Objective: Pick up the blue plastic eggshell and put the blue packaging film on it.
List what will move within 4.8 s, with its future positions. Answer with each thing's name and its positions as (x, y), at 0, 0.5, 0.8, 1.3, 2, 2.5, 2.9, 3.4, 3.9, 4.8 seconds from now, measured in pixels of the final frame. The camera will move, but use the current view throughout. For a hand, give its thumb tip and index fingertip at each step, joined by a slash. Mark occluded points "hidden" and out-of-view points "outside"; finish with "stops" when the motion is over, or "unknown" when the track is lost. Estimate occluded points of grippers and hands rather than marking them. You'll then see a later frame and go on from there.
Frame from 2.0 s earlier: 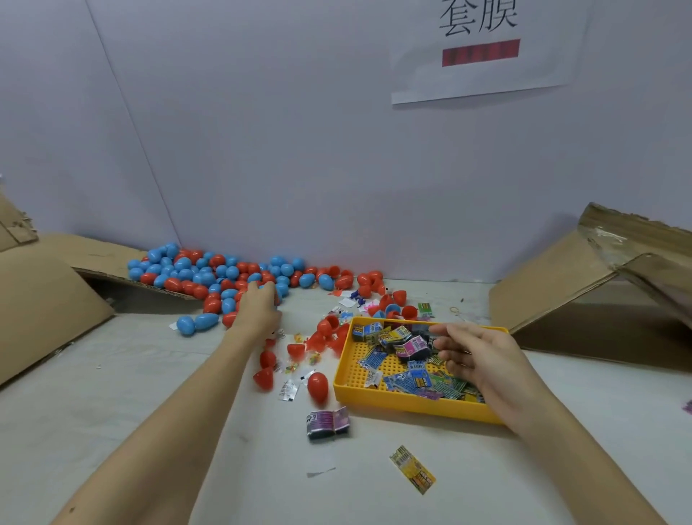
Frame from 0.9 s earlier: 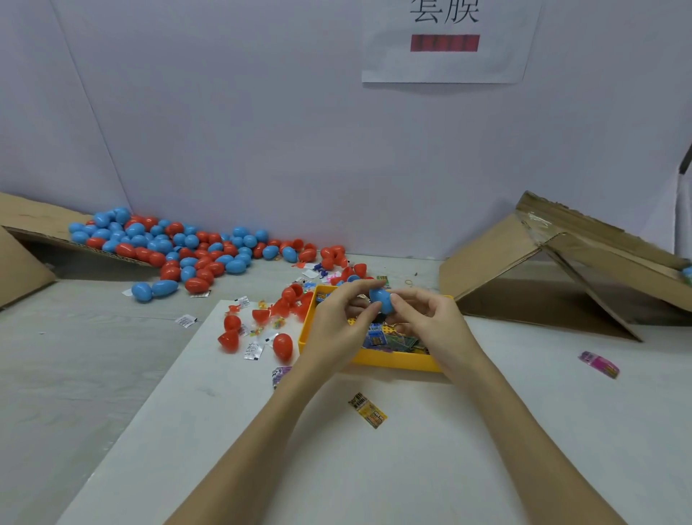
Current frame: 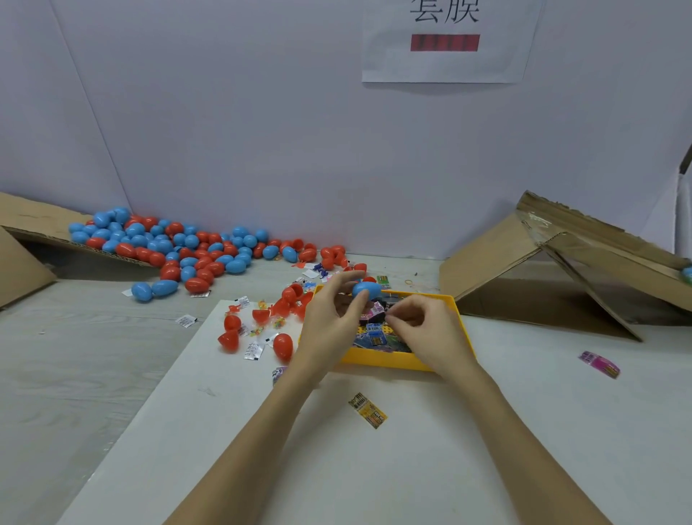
blue plastic eggshell: (367, 290) (364, 291) (363, 291) (371, 300) (372, 304) (377, 302) (378, 304) (378, 283) (377, 289) (374, 288)
blue packaging film: hidden (380, 339) (381, 316) (390, 303) (385, 303) (385, 296) (385, 301) (387, 291) (380, 294) (371, 288)
left hand: (366, 290)/(365, 273) (360, 290)/(364, 280) (357, 289)/(361, 279) (364, 295)/(369, 286) (374, 305)/(368, 286) (376, 311)/(373, 289) (376, 310)/(374, 286) (381, 289)/(379, 258) (376, 288)/(379, 265) (366, 284)/(368, 271)
right hand: (386, 314)/(389, 310) (381, 328)/(383, 322) (387, 313)/(386, 309) (398, 294)/(397, 300) (386, 299)/(384, 299) (393, 296)/(391, 288) (390, 298)/(389, 288) (395, 284)/(386, 277) (385, 282)/(370, 285) (386, 292)/(384, 264)

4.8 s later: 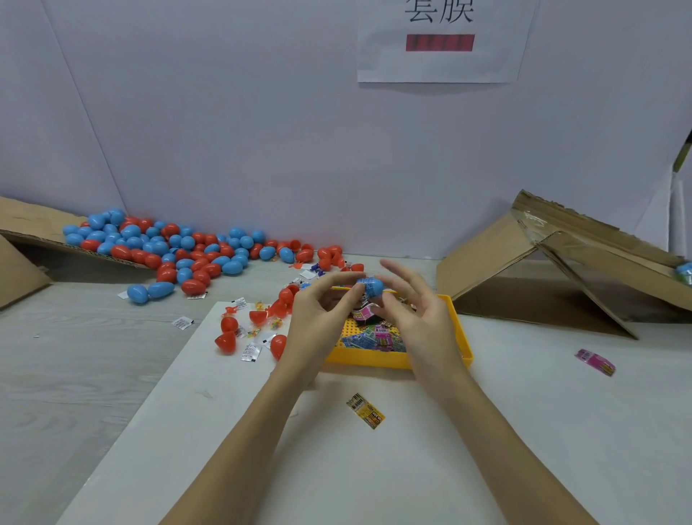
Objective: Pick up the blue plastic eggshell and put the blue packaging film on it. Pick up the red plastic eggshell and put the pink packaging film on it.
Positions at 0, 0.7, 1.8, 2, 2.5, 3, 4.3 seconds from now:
red plastic eggshell: hidden hidden hidden hidden hidden (366, 311) (352, 292)
left hand: (362, 284)/(365, 272) (375, 303)/(374, 271) (375, 332)/(371, 303) (323, 268)/(315, 260) (204, 286)/(206, 273) (370, 323)/(374, 285) (355, 295)/(355, 277)
right hand: (382, 293)/(381, 265) (391, 283)/(371, 287) (414, 282)/(392, 298) (415, 281)/(391, 300) (412, 283)/(389, 303) (389, 299)/(382, 293) (371, 332)/(382, 323)

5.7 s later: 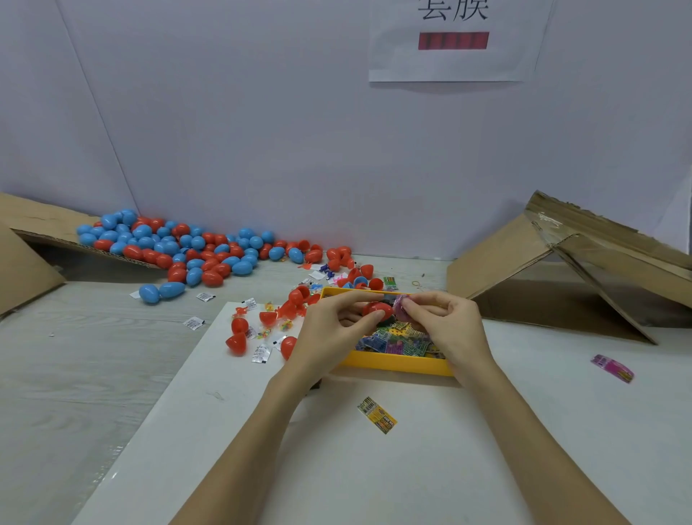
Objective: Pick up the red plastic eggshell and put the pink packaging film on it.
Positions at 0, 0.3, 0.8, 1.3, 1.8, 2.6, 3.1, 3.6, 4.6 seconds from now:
red plastic eggshell: (378, 311) (379, 311) (371, 308) (376, 310) (377, 308) (375, 304) (376, 312) (378, 313) (385, 293)
pink packaging film: (401, 308) (394, 306) (391, 311) (393, 312) (397, 304) (395, 308) (388, 305) (385, 303) (393, 294)
left hand: (381, 311)/(380, 294) (383, 311)/(380, 294) (376, 307)/(372, 291) (377, 315)/(378, 289) (380, 310)/(379, 290) (373, 304)/(373, 287) (377, 310)/(376, 291) (378, 311)/(380, 288) (386, 300)/(387, 263)
right hand: (403, 301)/(405, 299) (399, 300)/(397, 304) (403, 294)/(395, 304) (396, 306)/(394, 299) (398, 305)/(396, 301) (399, 300)/(390, 309) (390, 307)/(384, 305) (390, 304)/(386, 298) (396, 285)/(379, 294)

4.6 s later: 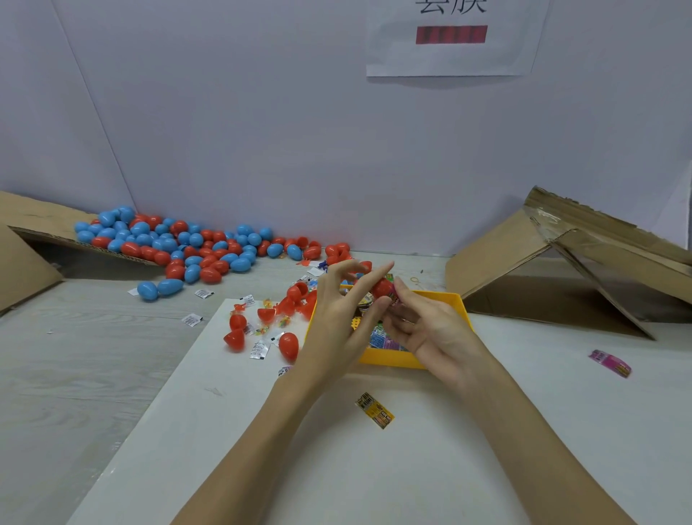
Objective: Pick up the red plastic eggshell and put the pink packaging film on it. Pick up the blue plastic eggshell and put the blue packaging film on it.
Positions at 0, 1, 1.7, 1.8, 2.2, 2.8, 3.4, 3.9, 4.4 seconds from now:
red plastic eggshell: (383, 289) (379, 290) (372, 296) (371, 296) (377, 299) outside stops
pink packaging film: (390, 290) (382, 293) (368, 295) (369, 295) (377, 297) (642, 243) stops
left hand: (384, 296)/(384, 259) (380, 295)/(387, 268) (361, 286)/(366, 273) (361, 287)/(367, 272) (369, 292)/(371, 276) (369, 318)/(368, 302) (280, 259)/(272, 249) (276, 264)/(274, 253) (389, 310)/(392, 282)
right hand: (393, 281)/(376, 290) (390, 281)/(375, 282) (380, 293)/(372, 282) (380, 297)/(374, 284) (378, 301)/(382, 274) (464, 251)/(451, 249) (401, 300)/(387, 306) (401, 300)/(387, 305) (391, 299)/(385, 286)

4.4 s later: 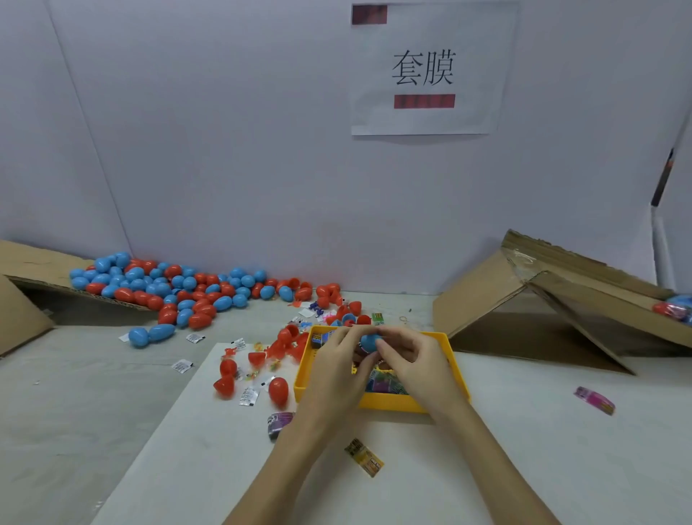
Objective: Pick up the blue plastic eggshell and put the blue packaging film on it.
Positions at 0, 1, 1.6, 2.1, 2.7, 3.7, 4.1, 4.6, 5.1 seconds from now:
blue plastic eggshell: (369, 342) (340, 326) (328, 329) (345, 332) (372, 355) (367, 354) (365, 352) (359, 347) (362, 344)
blue packaging film: hidden hidden (367, 374) (377, 343) (378, 339) (396, 337) (388, 347) (394, 334) (388, 347)
left hand: (376, 353)/(378, 325) (343, 335)/(342, 312) (332, 335)/(330, 314) (352, 332)/(349, 324) (376, 354)/(378, 342) (372, 353)/(369, 343) (366, 352)/(367, 337) (363, 347)/(362, 332) (365, 347)/(364, 328)
right hand: (378, 342)/(372, 328) (386, 345)/(382, 337) (373, 369)/(373, 364) (386, 336)/(380, 334) (391, 330)/(379, 327) (395, 333)/(396, 332) (383, 346)/(385, 342) (389, 336)/(379, 334) (395, 338)/(389, 318)

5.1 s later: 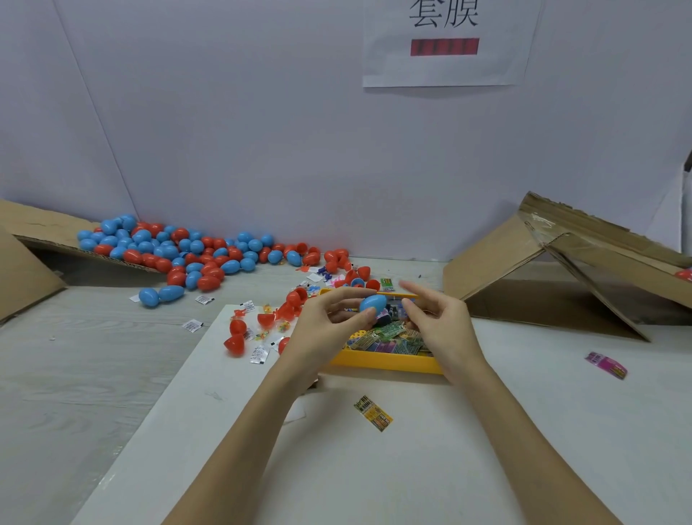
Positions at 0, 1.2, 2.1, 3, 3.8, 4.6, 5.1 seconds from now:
blue plastic eggshell: (373, 304) (377, 314) (372, 306) (375, 287) (375, 299) (373, 303) (381, 303)
blue packaging film: (398, 310) (388, 303) (382, 301) (387, 290) (376, 297) (377, 303) (385, 303)
left hand: (376, 307)/(375, 289) (378, 320)/(379, 299) (372, 308)/(366, 288) (377, 298)/(370, 266) (364, 289)/(375, 274) (372, 316)/(372, 291) (374, 319)/(373, 278)
right hand: (406, 301)/(400, 280) (392, 299)/(391, 305) (386, 306)/(385, 290) (389, 287)/(382, 284) (382, 286)/(360, 292) (361, 305)/(378, 291) (365, 306)/(381, 288)

